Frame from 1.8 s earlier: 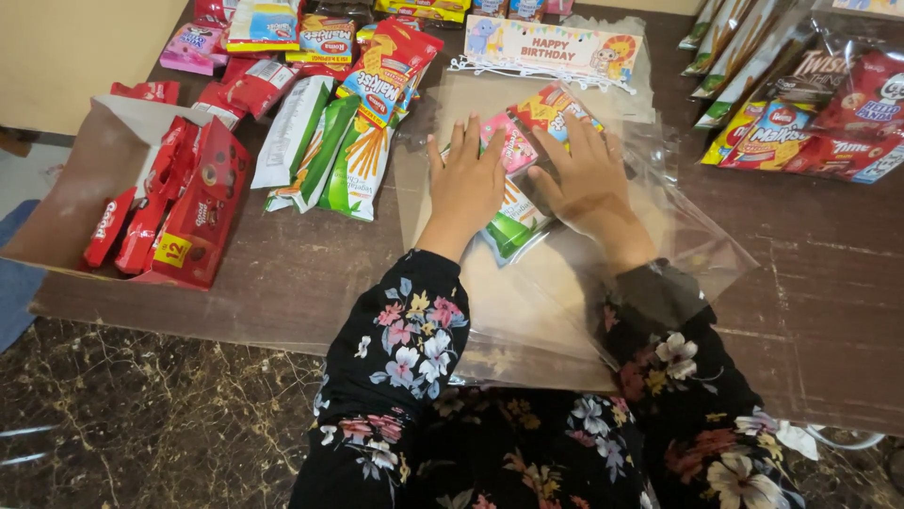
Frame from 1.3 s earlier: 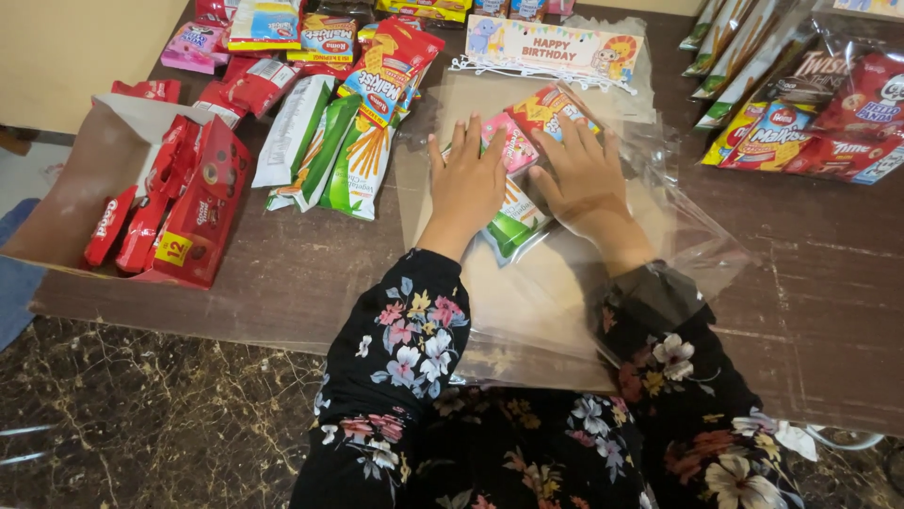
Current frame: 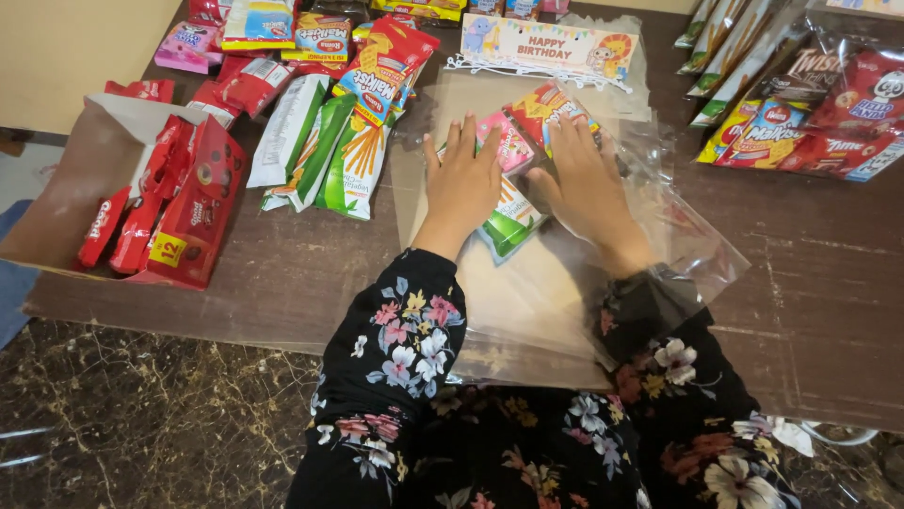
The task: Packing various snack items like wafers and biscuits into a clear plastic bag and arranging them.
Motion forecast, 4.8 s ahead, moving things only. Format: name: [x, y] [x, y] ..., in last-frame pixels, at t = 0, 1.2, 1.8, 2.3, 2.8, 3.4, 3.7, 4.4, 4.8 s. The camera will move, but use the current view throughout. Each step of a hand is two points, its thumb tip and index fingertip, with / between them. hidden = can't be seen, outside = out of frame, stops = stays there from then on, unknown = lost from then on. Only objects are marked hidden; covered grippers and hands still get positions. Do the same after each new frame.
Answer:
red Good Time cookie packet: [102, 228] [102, 228] [102, 228] [102, 228] [102, 228] [118, 208] [94, 185] [392, 196] [561, 367]
left hand: [499, 159]/[497, 128] [515, 165]/[525, 137] [525, 179]/[529, 150] [530, 186]/[528, 152] [319, 190]/[305, 163] [130, 225]/[106, 235] [50, 197]/[58, 203] [396, 171]/[438, 169] [604, 321]/[608, 357]
right hand: [529, 173]/[551, 127] [549, 222]/[579, 166] [560, 209]/[575, 161] [544, 218]/[561, 169] [568, 247]/[589, 189] [573, 257]/[586, 204] [574, 259]/[585, 209] [596, 307]/[613, 260] [745, 385]/[754, 389]

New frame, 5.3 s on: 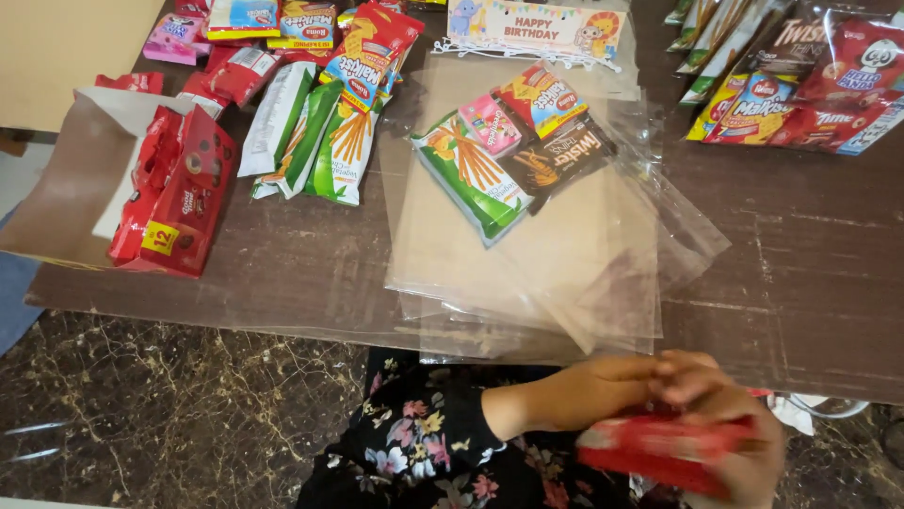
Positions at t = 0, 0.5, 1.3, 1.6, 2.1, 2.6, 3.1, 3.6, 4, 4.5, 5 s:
red Good Time cookie packet: [664, 450] [713, 333] [583, 184] [551, 157] [548, 159] [539, 158] [535, 154] [534, 156] [532, 157] [529, 156] [539, 161]
red Hello Panda packet: [244, 73] [244, 73] [244, 73] [244, 73] [244, 73] [244, 73] [244, 73] [244, 73] [244, 73] [241, 70] [250, 55]
left hand: [664, 388]/[685, 384] [663, 346]/[683, 310] [656, 328]/[684, 291] [658, 338]/[687, 296] [510, 171]/[527, 119] [504, 147]/[509, 126] [509, 156]/[516, 132] [506, 152]/[512, 116] [249, 109]/[252, 100] [270, 115]/[255, 100] [266, 103]/[234, 69]
right hand: [701, 452]/[690, 426] [726, 339]/[732, 329] [602, 203]/[604, 173] [559, 176]/[563, 145] [551, 200]/[557, 155] [518, 183]/[520, 146] [529, 192]/[524, 153] [520, 203]/[516, 156] [531, 204]/[530, 160] [530, 204]/[524, 157] [542, 226]/[557, 153]

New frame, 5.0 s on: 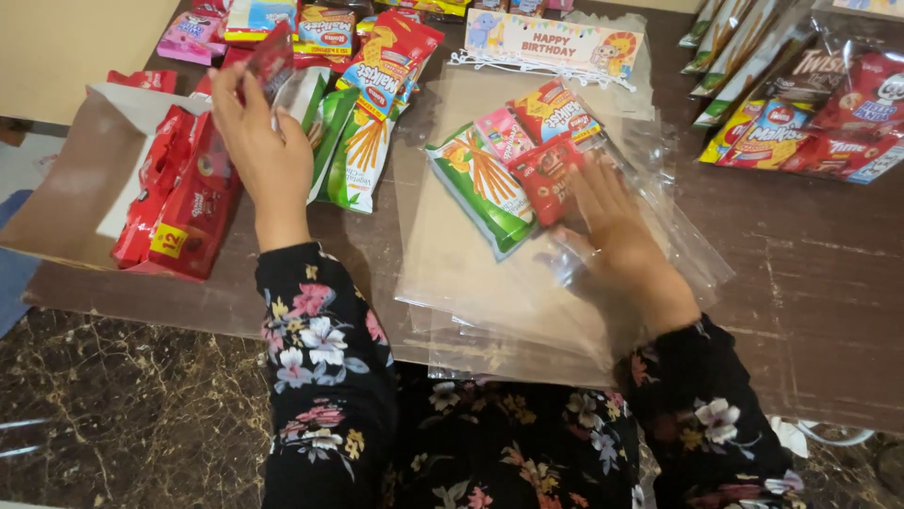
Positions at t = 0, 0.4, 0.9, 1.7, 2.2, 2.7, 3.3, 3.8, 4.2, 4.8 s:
red Good Time cookie packet: [548, 178] [548, 178] [548, 178] [548, 178] [548, 178] [569, 180] [558, 188] [558, 190] [545, 189] [549, 191]
red Hello Panda packet: [268, 62] [442, 84] [646, 281] [646, 349] [794, 368] [646, 275] [626, 191] [612, 166] [594, 167] [608, 161]
left hand: [281, 111]/[251, 75] [411, 122]/[398, 105] [589, 273]/[591, 246] [628, 355]/[636, 326] [557, 215]/[575, 187] [577, 200]/[573, 150] [573, 184]/[572, 145] [550, 151]/[554, 121] [504, 135]/[515, 106] [544, 186]/[537, 144]
right hand: [554, 243]/[571, 171] [591, 308]/[615, 255] [738, 378]/[716, 305] [634, 383]/[648, 330] [792, 392]/[818, 360] [664, 287]/[660, 276] [643, 193]/[635, 187] [609, 170]/[608, 172] [598, 175]/[597, 186] [619, 166]/[624, 177]

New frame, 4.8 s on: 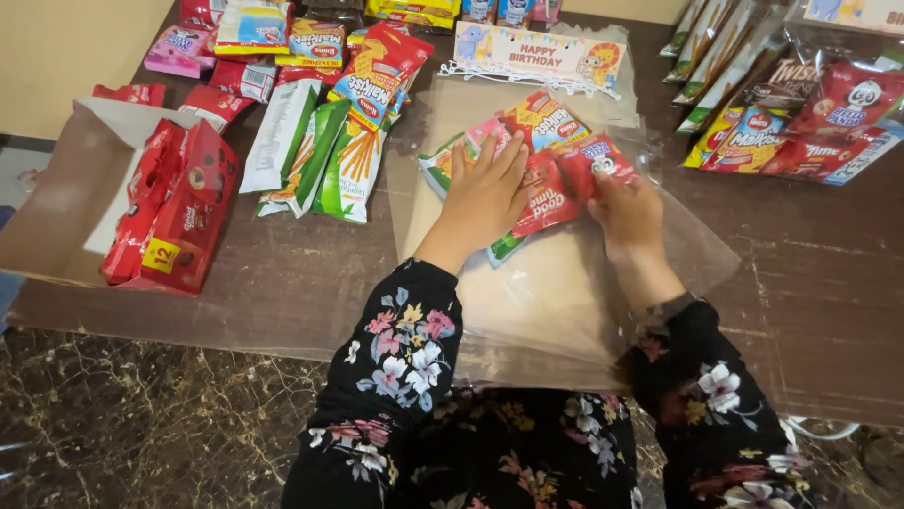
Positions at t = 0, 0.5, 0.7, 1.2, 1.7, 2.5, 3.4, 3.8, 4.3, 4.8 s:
red Good Time cookie packet: [538, 195] [539, 196] [537, 197] [536, 198] [538, 199] [541, 200] [533, 196] [530, 198] [531, 199] [560, 268]
left hand: [533, 190]/[524, 149] [531, 192]/[523, 149] [532, 192]/[523, 151] [534, 192]/[525, 150] [534, 191]/[525, 151] [534, 190]/[525, 150] [510, 159]/[507, 126] [493, 155]/[492, 145] [490, 168]/[491, 146] [491, 165]/[491, 146]
right hand: [605, 170]/[610, 181] [601, 201]/[618, 169] [596, 203]/[600, 175] [567, 200]/[590, 154] [573, 203]/[583, 168] [605, 201]/[606, 168] [547, 222]/[554, 180] [532, 235]/[534, 204] [544, 227]/[532, 197] [591, 298]/[572, 278]

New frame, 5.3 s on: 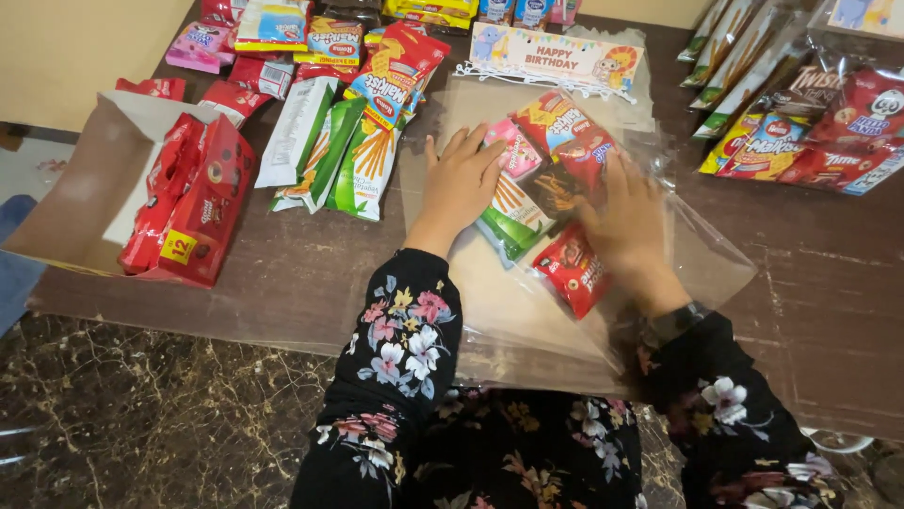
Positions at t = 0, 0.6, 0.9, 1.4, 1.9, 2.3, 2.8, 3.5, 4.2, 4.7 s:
red Good Time cookie packet: [573, 269] [573, 269] [577, 268] [605, 196] [594, 162] [599, 163] [601, 160] stops
red Hello Panda packet: [593, 158] [555, 201] [556, 198] [556, 200] [556, 201] [555, 205] [552, 204] [553, 206] [551, 208] [555, 213]
left hand: [502, 162]/[505, 145] [550, 193]/[562, 164] [551, 194]/[560, 171] [544, 189]/[560, 162] [544, 189]/[547, 156] [546, 191]/[546, 155] [553, 196]/[553, 159] stops
right hand: [574, 202]/[611, 150] [549, 241]/[556, 187] [565, 315]/[598, 229] [597, 219]/[616, 166] [582, 175]/[599, 147] [575, 186]/[585, 155] [569, 173]/[568, 139] [562, 181]/[565, 150] [553, 171]/[557, 140] [552, 184]/[577, 145]

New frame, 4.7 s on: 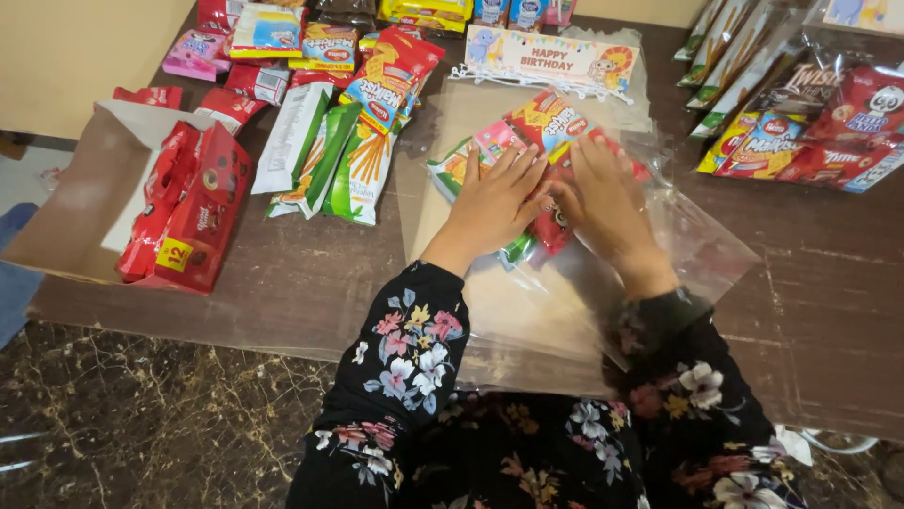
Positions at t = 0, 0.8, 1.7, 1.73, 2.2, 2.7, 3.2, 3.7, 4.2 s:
left hand: [551, 202]/[547, 158] [551, 202]/[546, 161] [550, 202]/[548, 160] [551, 202]/[548, 160] [546, 190]/[544, 151] [505, 173]/[500, 145] [521, 190]/[512, 150] [530, 191]/[551, 168] [562, 206]/[572, 181]
right hand: [549, 186]/[573, 146] [597, 198]/[607, 161] [558, 177]/[561, 152] [557, 177]/[561, 149] [574, 186]/[580, 143] [541, 248]/[547, 185] [573, 214]/[602, 158] [573, 198]/[604, 164] [605, 205]/[615, 168]

